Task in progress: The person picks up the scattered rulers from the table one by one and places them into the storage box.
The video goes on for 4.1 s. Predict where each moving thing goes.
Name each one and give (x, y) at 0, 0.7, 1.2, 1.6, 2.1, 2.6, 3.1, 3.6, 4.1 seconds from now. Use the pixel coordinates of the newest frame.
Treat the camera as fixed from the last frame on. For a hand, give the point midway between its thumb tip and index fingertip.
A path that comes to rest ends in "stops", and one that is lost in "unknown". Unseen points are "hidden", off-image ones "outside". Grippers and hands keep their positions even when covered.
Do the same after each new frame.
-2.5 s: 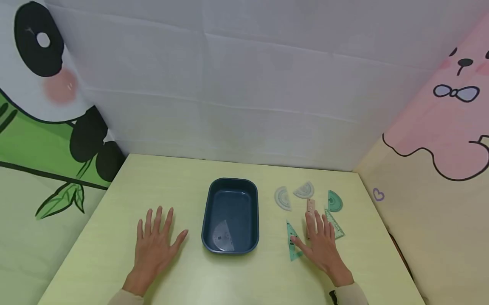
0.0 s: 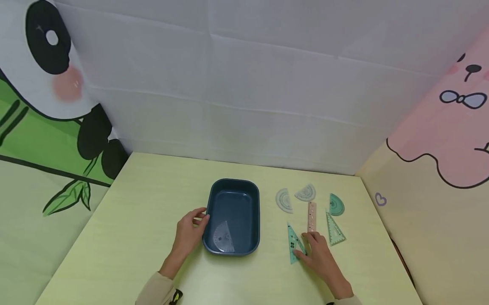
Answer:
dark blue storage box: (231, 218) (233, 219) (234, 222) (237, 226) (239, 231) (242, 235) (242, 238) stops
left hand: (201, 213) (203, 215) (204, 219) (207, 223) (209, 228) (209, 232) (211, 235) stops

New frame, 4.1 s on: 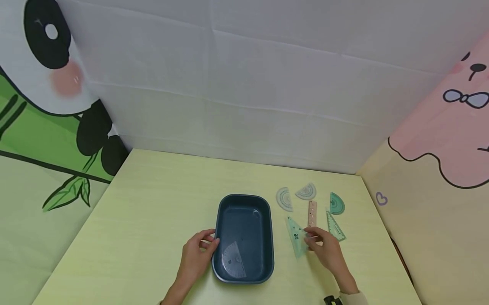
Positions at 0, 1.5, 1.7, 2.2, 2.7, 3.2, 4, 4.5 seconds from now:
teal triangle ruler: (297, 236) (278, 226) (271, 225) (264, 228) (255, 232) (248, 237) (242, 242) (240, 244)
right hand: (297, 235) (277, 224) (272, 224) (262, 224) (254, 228) (247, 232) (240, 238) (238, 241)

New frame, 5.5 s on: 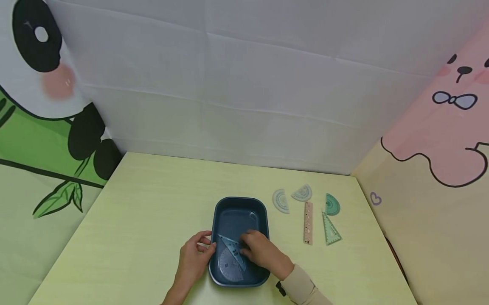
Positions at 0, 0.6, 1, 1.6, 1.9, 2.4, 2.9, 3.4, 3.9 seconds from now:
right hand: (234, 246) (237, 231) (243, 223) (254, 211) (261, 207) (267, 202) (272, 201) (275, 200) (276, 202)

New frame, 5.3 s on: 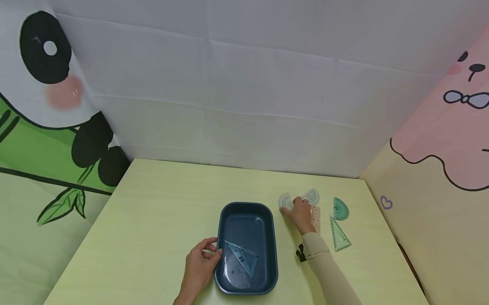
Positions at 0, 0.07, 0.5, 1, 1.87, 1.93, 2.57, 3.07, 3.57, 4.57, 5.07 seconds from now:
clear protractor: (285, 202) (285, 202) (285, 203) (285, 203) (287, 206) (287, 205) (286, 204) (285, 201) (281, 200) (265, 212) (257, 220)
right hand: (280, 206) (280, 206) (281, 206) (283, 206) (287, 206) (287, 206) (285, 202) (283, 199) (279, 199) (265, 211) (257, 218)

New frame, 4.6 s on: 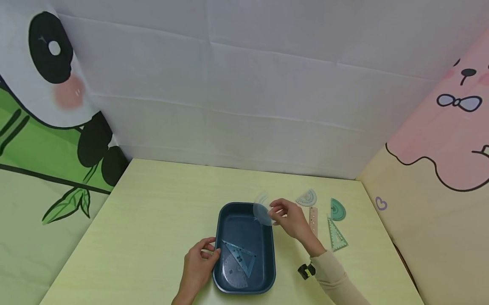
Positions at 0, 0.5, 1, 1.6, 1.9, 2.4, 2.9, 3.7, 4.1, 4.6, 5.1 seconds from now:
clear protractor: (262, 210) (255, 218) (249, 226) (244, 239) (243, 247) (241, 258) (239, 265) (240, 269) stops
right hand: (263, 210) (255, 218) (250, 224) (245, 236) (243, 242) (239, 251) (237, 259) (239, 261) (238, 256) (238, 246) (245, 233)

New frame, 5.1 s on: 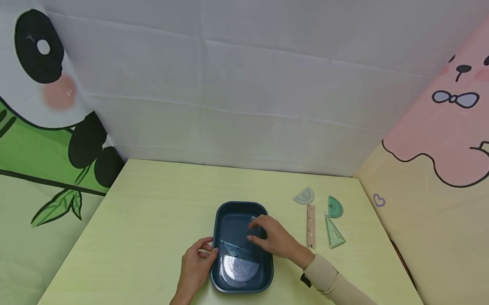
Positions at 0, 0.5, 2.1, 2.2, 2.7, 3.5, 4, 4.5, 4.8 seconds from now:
right hand: (243, 233) (256, 223) (291, 214) (293, 214) (297, 216) (302, 222) stops

